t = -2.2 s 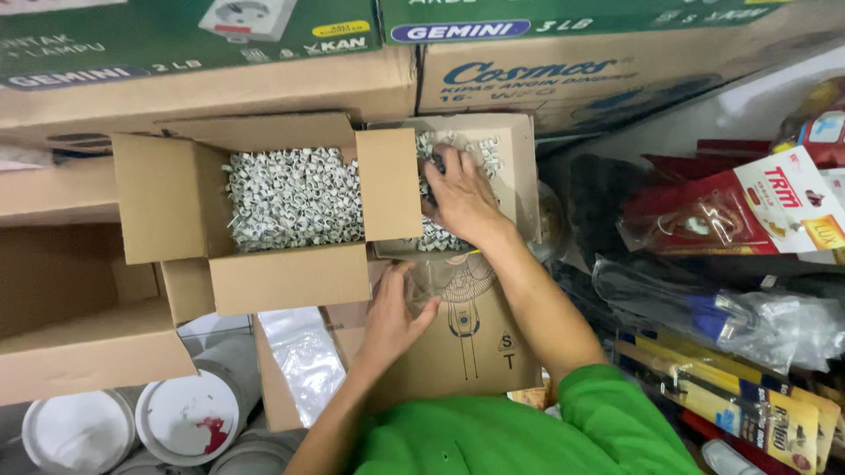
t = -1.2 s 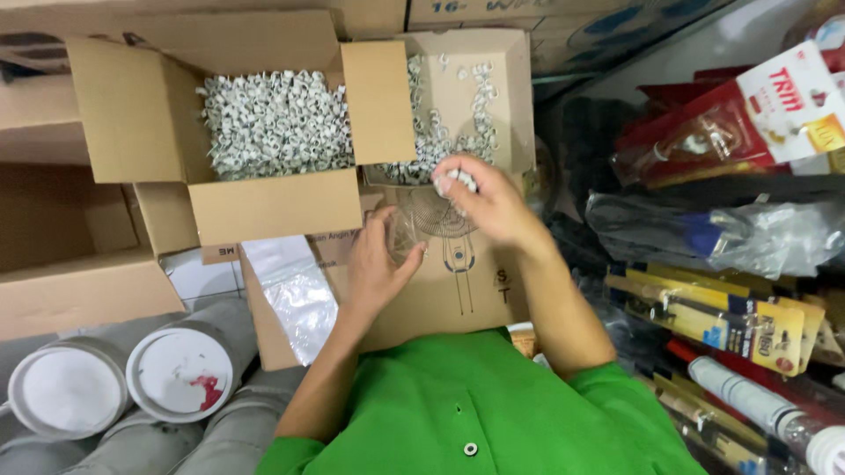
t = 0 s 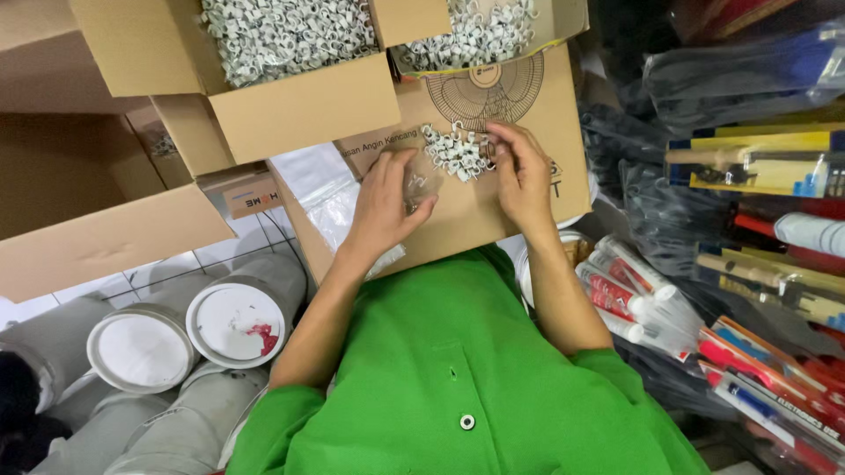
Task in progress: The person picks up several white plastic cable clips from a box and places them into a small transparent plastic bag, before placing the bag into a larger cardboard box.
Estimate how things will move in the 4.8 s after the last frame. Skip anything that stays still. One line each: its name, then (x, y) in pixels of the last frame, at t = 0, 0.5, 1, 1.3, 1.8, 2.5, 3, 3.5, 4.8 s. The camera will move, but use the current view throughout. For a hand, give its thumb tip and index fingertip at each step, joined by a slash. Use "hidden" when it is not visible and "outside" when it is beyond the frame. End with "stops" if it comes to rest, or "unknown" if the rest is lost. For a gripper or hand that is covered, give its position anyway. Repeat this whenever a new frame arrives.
small transparent plastic bag: (421, 181) (420, 184) (416, 183) (422, 185) (431, 187) (421, 179) (403, 176) (424, 187) (432, 186)
white cable clip: hidden (489, 166) (488, 166) (492, 163) (453, 189) hidden hidden hidden hidden
left hand: (431, 200)/(411, 152) (432, 205)/(413, 152) (429, 203)/(410, 153) (436, 205)/(414, 153) (438, 208)/(426, 154) (433, 196)/(410, 149) (414, 196)/(389, 146) (430, 205)/(417, 154) (436, 208)/(423, 156)
right hand: (499, 146)/(491, 125) (480, 171)/(483, 149) (484, 173)/(492, 160) (492, 170)/(501, 162) (458, 196)/(463, 183) (481, 172)/(475, 159) (452, 186)/(447, 172) (482, 183)/(488, 166) (499, 177)/(504, 164)

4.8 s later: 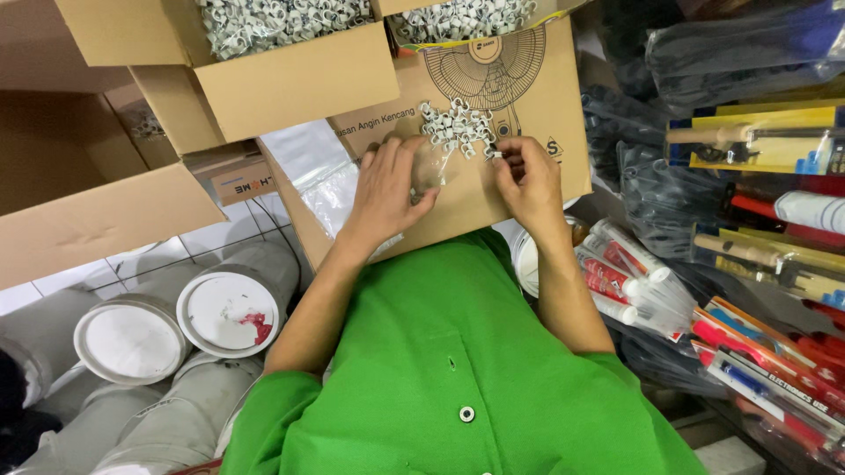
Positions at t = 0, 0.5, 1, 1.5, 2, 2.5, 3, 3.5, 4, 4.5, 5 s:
small transparent plastic bag: (429, 169) (431, 171) (423, 176) (424, 186) (437, 166) (437, 171) stops
white cable clip: (494, 154) (462, 157) hidden hidden hidden hidden hidden hidden hidden hidden hidden
white cable clip: hidden hidden (489, 152) (495, 143) (501, 139) (460, 162) hidden hidden hidden hidden hidden
left hand: (434, 192)/(420, 137) (437, 193)/(422, 138) (437, 193)/(423, 139) (448, 210)/(417, 162) (444, 196)/(430, 145) stops
right hand: (498, 158)/(503, 145) (470, 161)/(474, 151) (515, 140)/(511, 124) (492, 151)/(496, 128) (501, 145)/(511, 133) (462, 168)/(465, 155) (511, 143)/(509, 108) (497, 139)/(499, 127) (489, 139)/(492, 123) (495, 142)/(497, 129) (455, 171)/(446, 155)

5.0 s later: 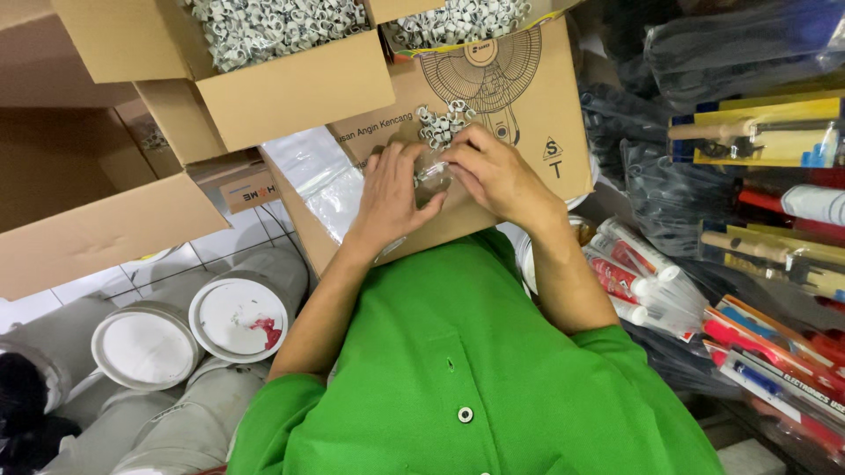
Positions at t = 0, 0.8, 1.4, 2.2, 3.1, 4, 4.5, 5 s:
small transparent plastic bag: (432, 174) (430, 175) (433, 175) (424, 176) (415, 171) stops
white cable clip: hidden (483, 137) (461, 155) hidden hidden hidden hidden hidden
white cable clip: hidden hidden hidden hidden hidden (487, 126) (495, 124) (475, 148)
left hand: (442, 194)/(423, 144) (438, 190)/(421, 140) (441, 193)/(421, 141) (446, 203)/(413, 134) (392, 156)/(405, 151) (382, 157)/(395, 148) (387, 158)/(397, 148) (394, 161)/(401, 150)
right hand: (454, 173)/(444, 157) (481, 145)/(482, 128) (467, 162)/(462, 145) (452, 175)/(447, 164) (509, 130)/(499, 103) (485, 135)/(487, 114) (495, 129)/(499, 117) (480, 157)/(486, 141)

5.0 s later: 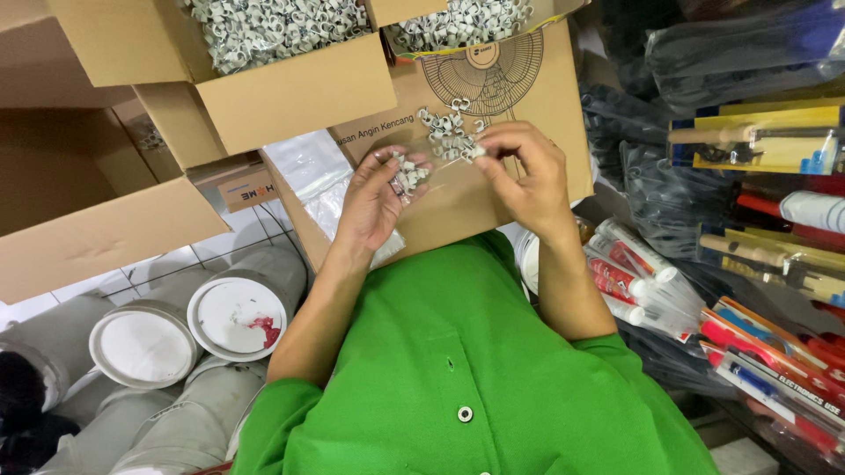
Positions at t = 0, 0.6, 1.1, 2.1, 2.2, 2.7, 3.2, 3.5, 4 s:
white cable clip: hidden (458, 107) (476, 112) (486, 139) (486, 139) (482, 140) hidden hidden hidden
right hand: (480, 160)/(487, 145) (483, 124)/(460, 98) (473, 119)/(474, 106) (485, 142)/(506, 126) (484, 144)/(506, 126) (485, 146)/(491, 133) (467, 176)/(457, 163) (464, 182)/(452, 166) (510, 131)/(503, 111)

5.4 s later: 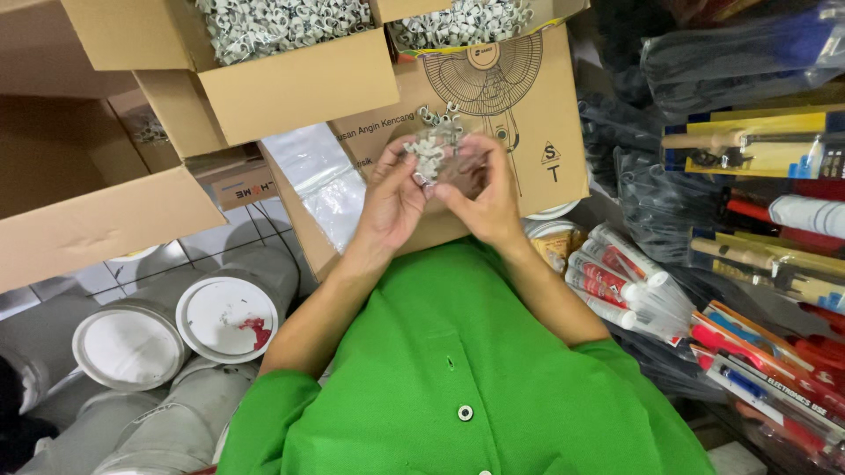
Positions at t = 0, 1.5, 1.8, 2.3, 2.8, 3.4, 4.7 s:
small transparent plastic bag: (430, 158) (447, 160) (449, 156) (446, 156) (452, 167) (453, 170) (370, 177)
left hand: (410, 157)/(412, 140) (427, 164)/(426, 162) (427, 165)/(423, 160) (422, 169)/(432, 150) (433, 168)/(431, 159) (442, 180)/(433, 139) (343, 196)/(345, 172)
right hand: (446, 183)/(466, 146) (475, 165)/(470, 161) (473, 165)/(471, 153) (473, 165)/(471, 145) (472, 164)/(473, 156) (467, 176)/(474, 156) (379, 198)/(383, 164)

